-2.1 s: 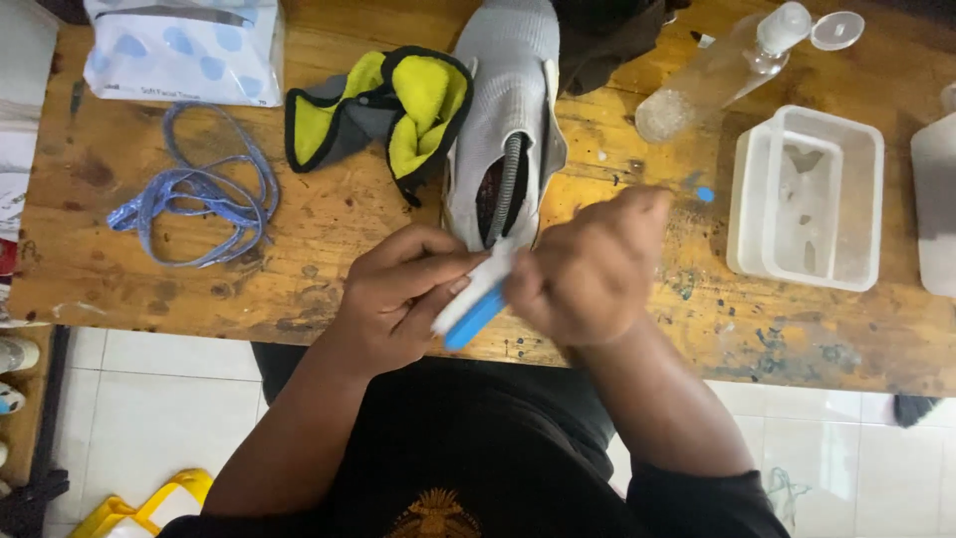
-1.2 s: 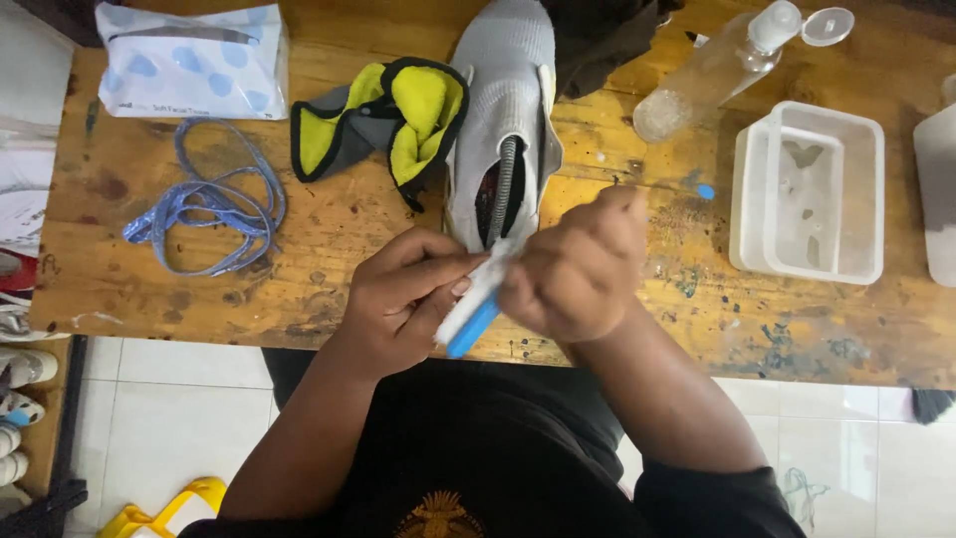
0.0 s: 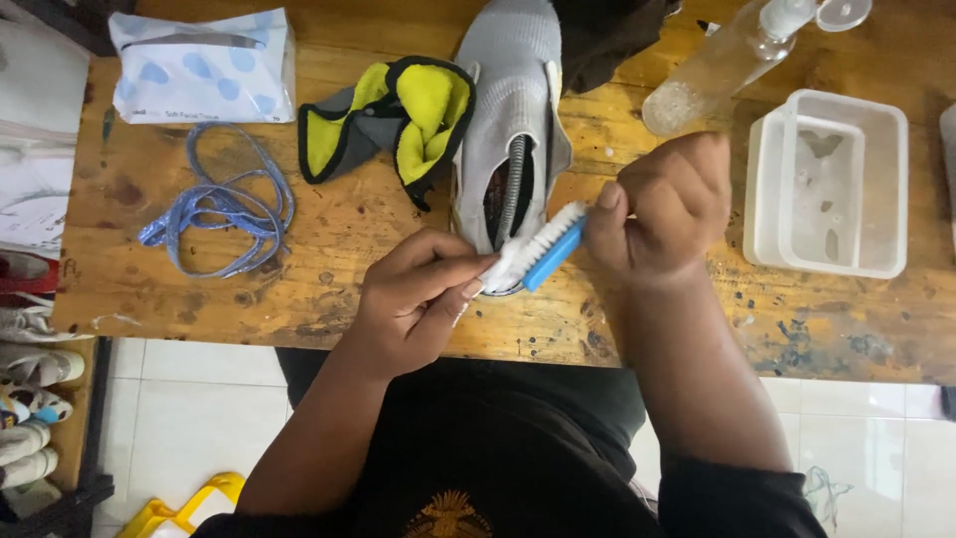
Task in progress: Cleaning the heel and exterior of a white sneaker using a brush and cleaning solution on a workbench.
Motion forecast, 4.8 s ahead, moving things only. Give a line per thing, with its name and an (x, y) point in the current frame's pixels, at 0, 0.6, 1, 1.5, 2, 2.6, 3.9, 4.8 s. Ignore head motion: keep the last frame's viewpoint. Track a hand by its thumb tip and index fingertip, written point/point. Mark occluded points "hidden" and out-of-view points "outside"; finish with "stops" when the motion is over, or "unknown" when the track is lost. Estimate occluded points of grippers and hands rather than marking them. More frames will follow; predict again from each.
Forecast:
blue and red scrub brush: (553, 250) (498, 315) (503, 313) (516, 297) (543, 261) (518, 290) (522, 279) (501, 304)
right hand: (611, 196)/(616, 216) (541, 237)/(555, 247) (542, 232)/(559, 242) (551, 231)/(566, 242) (577, 192)/(585, 212) (558, 218)/(565, 235) (569, 210)/(578, 228) (552, 224)/(560, 238)

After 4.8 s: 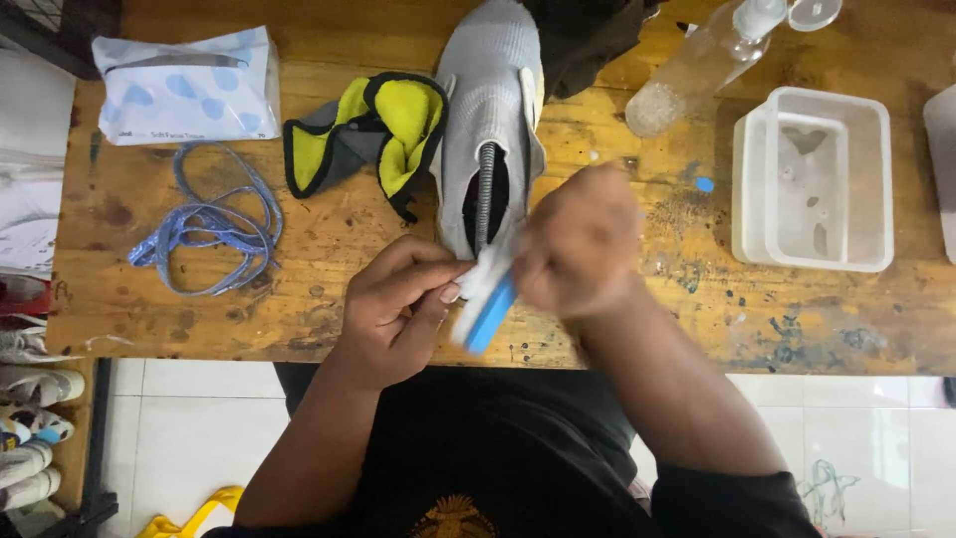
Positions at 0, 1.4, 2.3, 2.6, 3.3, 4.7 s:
blue and red scrub brush: (488, 311) (520, 271) (498, 301) (479, 315) (504, 292) (538, 256)
left hand: (450, 277)/(476, 262) (458, 278)/(483, 266) (457, 275)/(482, 271) (455, 275)/(483, 270) (458, 277)/(480, 271) (475, 289)/(488, 267)
right hand: (535, 230)/(545, 243) (567, 199)/(578, 231) (541, 249)/(554, 270) (528, 262)/(542, 280) (568, 239)/(561, 258) (599, 203)/(601, 227)

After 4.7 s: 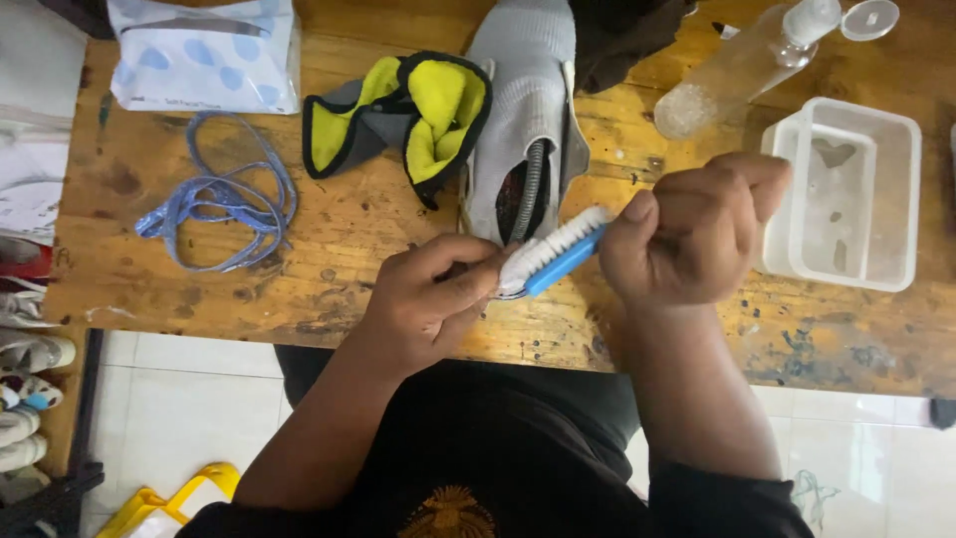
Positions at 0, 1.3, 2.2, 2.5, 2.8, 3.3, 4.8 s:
blue and red scrub brush: (565, 254) (549, 269) (483, 318) (497, 313) (497, 310) (554, 266) (527, 290)
right hand: (633, 204)/(633, 229) (615, 213)/(618, 236) (548, 258)/(559, 263) (573, 240)/(573, 247) (581, 236)/(589, 212) (612, 209)/(616, 219) (592, 220)/(589, 232)

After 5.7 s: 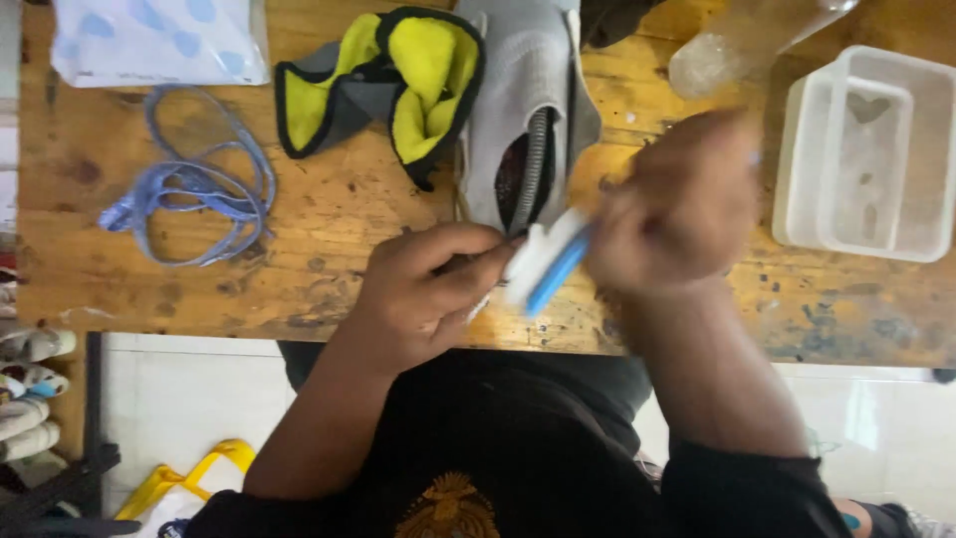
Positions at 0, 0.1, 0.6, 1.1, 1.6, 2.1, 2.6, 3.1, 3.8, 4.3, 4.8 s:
blue and red scrub brush: (557, 265) (581, 236) (480, 322) (551, 297) (642, 239) (660, 157) (662, 125) (688, 28) (640, 84) (706, 103) (706, 103)
yellow and gray cloth: (387, 88) (387, 88) (387, 88) (387, 88) (387, 88) (387, 88) (417, 107) (375, 89) (417, 220) (539, 251) (528, 323)
white sneaker: (520, 117) (522, 111) (517, 110) (516, 118) (513, 111) (513, 111) (513, 111) (513, 111) (513, 111) (513, 111) (514, 93)
left hand: (497, 267)/(519, 244) (496, 267)/(520, 244) (478, 264)/(517, 241) (479, 279)/(515, 238) (482, 266)/(511, 226) (379, 45)/outside (391, 76)/(381, 59) (299, 40)/(317, 23) (419, 129)/(420, 108) (536, 273)/(538, 184) (496, 196)/(513, 200)
right hand: (618, 183)/(620, 197) (654, 156)/(646, 186) (541, 249)/(560, 251) (606, 224)/(610, 237) (697, 140)/(664, 192) (701, 85)/(680, 170) (704, 68)/(673, 143) (681, 77)/(699, 73) (633, 121)/(672, 115) (533, 288)/(560, 225) (528, 373)/(527, 248)

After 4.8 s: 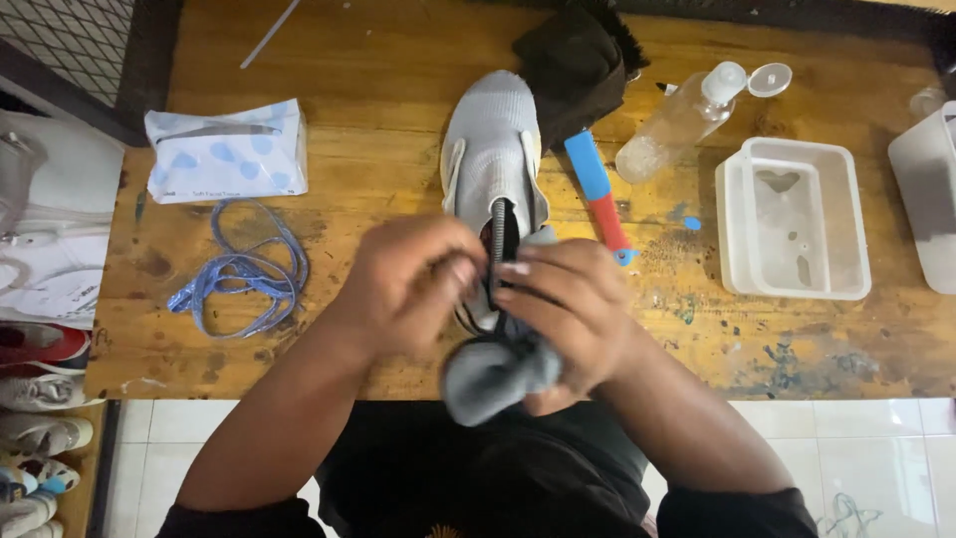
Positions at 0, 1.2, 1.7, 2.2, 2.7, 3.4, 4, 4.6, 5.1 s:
yellow and gray cloth: (505, 359) (620, 305) (466, 346) (538, 326) (604, 318) (466, 359) (566, 304) (500, 336) (400, 262)
left hand: (474, 266)/(488, 268) (480, 250)/(487, 244) (489, 254)/(481, 260) (502, 297)/(470, 292) (491, 292)/(463, 305) (483, 286)/(443, 299) (470, 288)/(443, 299) (501, 343)/(511, 268) (433, 260)/(411, 220)
right hand: (511, 403)/(502, 303) (675, 321)/(627, 259) (464, 326)/(508, 294) (605, 324)/(576, 278) (667, 266)/(661, 246) (488, 332)/(502, 329) (638, 265)/(629, 263) (577, 301)/(578, 280) (639, 244)/(642, 220)

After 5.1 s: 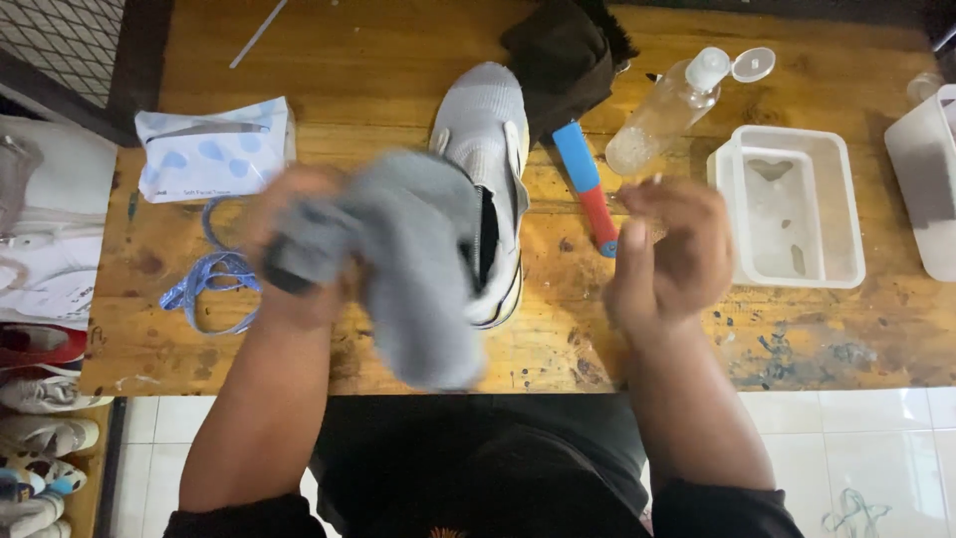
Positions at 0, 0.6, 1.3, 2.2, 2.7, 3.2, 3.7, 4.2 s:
blue and red scrub brush: (587, 187) (580, 171) (844, 224) (788, 201) stops
yellow and gray cloth: (391, 254) (351, 166) stops
white sneaker: (485, 179) (485, 179) (485, 179) (495, 195) stops
left hand: (420, 249)/(398, 210) (372, 171)/(362, 126) (449, 221)/(449, 202) (455, 224)/(456, 228) stops
right hand: (627, 230)/(630, 207) (595, 200)/(614, 179) (817, 264)/(852, 254) (802, 233)/(791, 223) (796, 229)/(787, 223) (799, 232)/(787, 221) stops

